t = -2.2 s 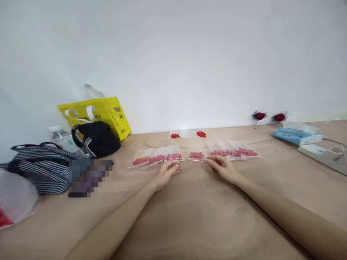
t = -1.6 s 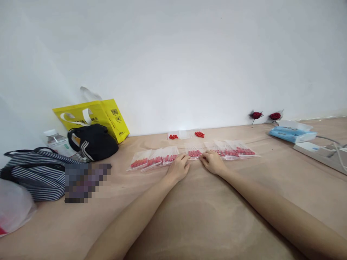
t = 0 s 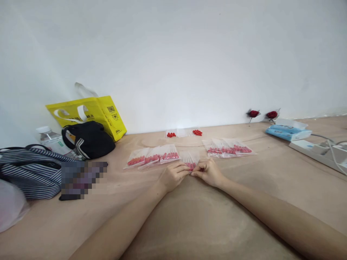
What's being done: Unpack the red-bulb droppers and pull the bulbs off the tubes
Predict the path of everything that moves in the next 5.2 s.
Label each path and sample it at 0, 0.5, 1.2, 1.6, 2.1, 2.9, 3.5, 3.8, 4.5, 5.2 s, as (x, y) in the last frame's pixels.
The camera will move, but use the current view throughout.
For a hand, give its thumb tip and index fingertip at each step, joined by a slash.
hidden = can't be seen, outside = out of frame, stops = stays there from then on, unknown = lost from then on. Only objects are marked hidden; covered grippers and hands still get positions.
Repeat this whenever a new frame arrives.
clear zip bag for droppers: (189, 161) (188, 161) (189, 165) (199, 173) (188, 176) stops
left hand: (189, 173)/(192, 175) (187, 172)/(190, 175) (187, 175)/(189, 161) (189, 181)/(191, 174) (180, 184)/(182, 175) (180, 181)/(184, 172) (179, 179)/(182, 172) (179, 178)/(182, 172) (180, 179)/(183, 172) (181, 182)/(185, 173)
right hand: (192, 172)/(194, 176) (191, 171)/(189, 174) (197, 169)/(194, 172) (216, 166)/(215, 170) (198, 176)/(194, 172) (201, 173)/(191, 167) (197, 180)/(195, 173) (197, 182)/(195, 176) (198, 181)/(198, 175) (201, 181)/(200, 178)

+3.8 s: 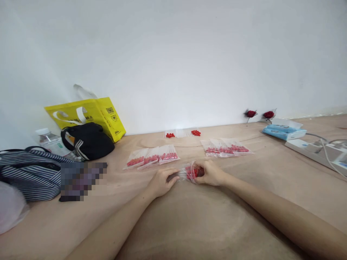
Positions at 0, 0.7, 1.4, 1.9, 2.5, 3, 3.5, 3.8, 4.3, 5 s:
bunch of red-bulb droppers: hidden (196, 171) (200, 172) (205, 166) (207, 150) (200, 156) stops
bunch of red-bulb droppers: hidden hidden hidden (186, 166) (186, 166) (186, 166) (186, 166) (189, 171) (193, 171) (206, 155)
left hand: (178, 178)/(181, 172) (179, 179)/(183, 172) (180, 182)/(184, 173) (174, 178)/(177, 169) (171, 176)/(175, 169) (172, 176)/(175, 169) (173, 178)/(177, 170) (175, 181)/(180, 171) stops
right hand: (196, 181)/(194, 175) (197, 180)/(197, 175) (200, 181)/(199, 177) (208, 169)/(207, 166) (207, 152)/(205, 151) (198, 159)/(201, 159) (194, 171)/(191, 169) (191, 176)/(194, 172) (196, 175)/(197, 175) (209, 158)/(211, 155)

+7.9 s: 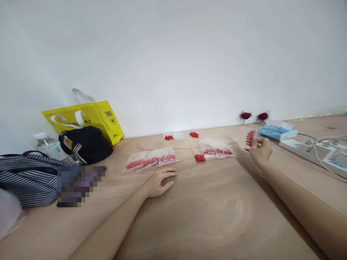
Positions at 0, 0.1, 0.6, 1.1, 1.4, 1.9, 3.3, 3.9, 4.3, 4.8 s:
clear zip bag for droppers: (253, 137) (246, 136) (183, 181) (179, 176) (180, 173) (181, 171) (184, 170) (182, 170) (181, 171) (188, 176)
left hand: (172, 183)/(178, 176) (172, 183)/(178, 174) (174, 186)/(179, 169) (193, 191)/(190, 188) (187, 182)/(189, 187) (188, 184)/(189, 186) (188, 180)/(188, 182) (188, 178)/(191, 183) (183, 176)/(185, 180) (182, 175)/(186, 169)
right hand: (249, 139)/(249, 142) (246, 137)/(247, 140) (198, 180)/(192, 184) (193, 181)/(193, 183) (193, 182)/(191, 182) (193, 181)/(193, 182) (192, 179)/(192, 182) (191, 179)/(191, 181) (190, 182)/(189, 187) (199, 182)/(199, 181)

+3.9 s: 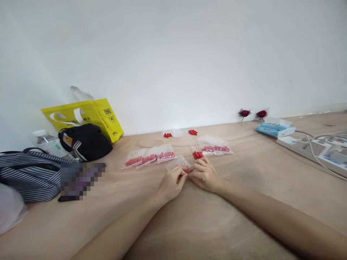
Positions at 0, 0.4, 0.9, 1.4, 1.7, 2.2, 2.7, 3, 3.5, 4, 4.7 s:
clear zip bag for droppers: (179, 166) (178, 168) (184, 173) (187, 178) (187, 177) (186, 174) stops
bunch of red-bulb droppers: hidden hidden hidden hidden hidden (189, 172) (194, 171) (199, 169) (217, 152) (208, 148) (196, 153)
left hand: (186, 175)/(188, 179) (181, 173)/(183, 176) (179, 172)/(184, 166) (184, 185)/(188, 172) (184, 181)/(187, 172) (183, 179)/(187, 170) stops
right hand: (189, 175)/(189, 178) (187, 178)/(187, 183) (196, 179)/(196, 178) (196, 177)/(195, 179) (194, 188)/(192, 176) (191, 182)/(192, 176) (196, 176)/(197, 173) (202, 174)/(203, 167) (217, 156)/(217, 153) (204, 149)/(206, 149) (194, 156)/(198, 154)

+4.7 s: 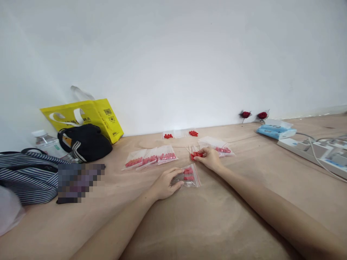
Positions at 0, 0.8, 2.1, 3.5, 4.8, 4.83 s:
clear zip bag for droppers: (186, 176) (187, 178) (186, 179) (188, 177) (193, 183) (193, 183)
bunch of red-bulb droppers: (188, 175) (188, 175) (192, 176) (219, 144) (186, 157) (186, 157)
left hand: (183, 182)/(187, 172) (183, 182)/(186, 172) (183, 181)/(185, 171) (183, 183)/(185, 171) (186, 190)/(190, 176) (186, 190)/(190, 176)
right hand: (195, 157)/(199, 156) (197, 176)/(195, 176) (193, 184)/(193, 175) (214, 144)/(213, 144) (195, 169)/(203, 174) (194, 171)/(203, 176)

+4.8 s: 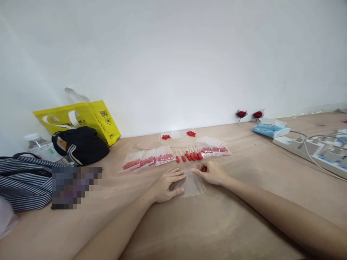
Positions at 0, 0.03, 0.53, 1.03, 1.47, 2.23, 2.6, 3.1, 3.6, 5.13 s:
clear zip bag for droppers: (191, 183) (191, 184) (206, 145) (214, 145) (215, 145) (240, 148) stops
clear zip bag for droppers: (220, 148) (220, 148) (220, 148) (220, 148) (220, 148) (220, 148) (218, 150) (217, 151) (183, 181) (189, 187)
left hand: (184, 191)/(188, 176) (184, 191)/(188, 176) (182, 187)/(184, 170) (182, 188)/(184, 174) (182, 188)/(184, 175) (183, 187)/(184, 175) (183, 188)/(185, 175) (183, 188)/(184, 175) (166, 165)/(168, 156) (186, 182)/(192, 176)
right hand: (192, 170)/(201, 174) (192, 172)/(201, 176) (215, 142)/(218, 148) (219, 142)/(221, 146) (216, 144)/(217, 145) (216, 149)/(219, 146) (218, 149)/(217, 150) (220, 152)/(218, 152) (200, 180)/(192, 179) (192, 185)/(198, 189)

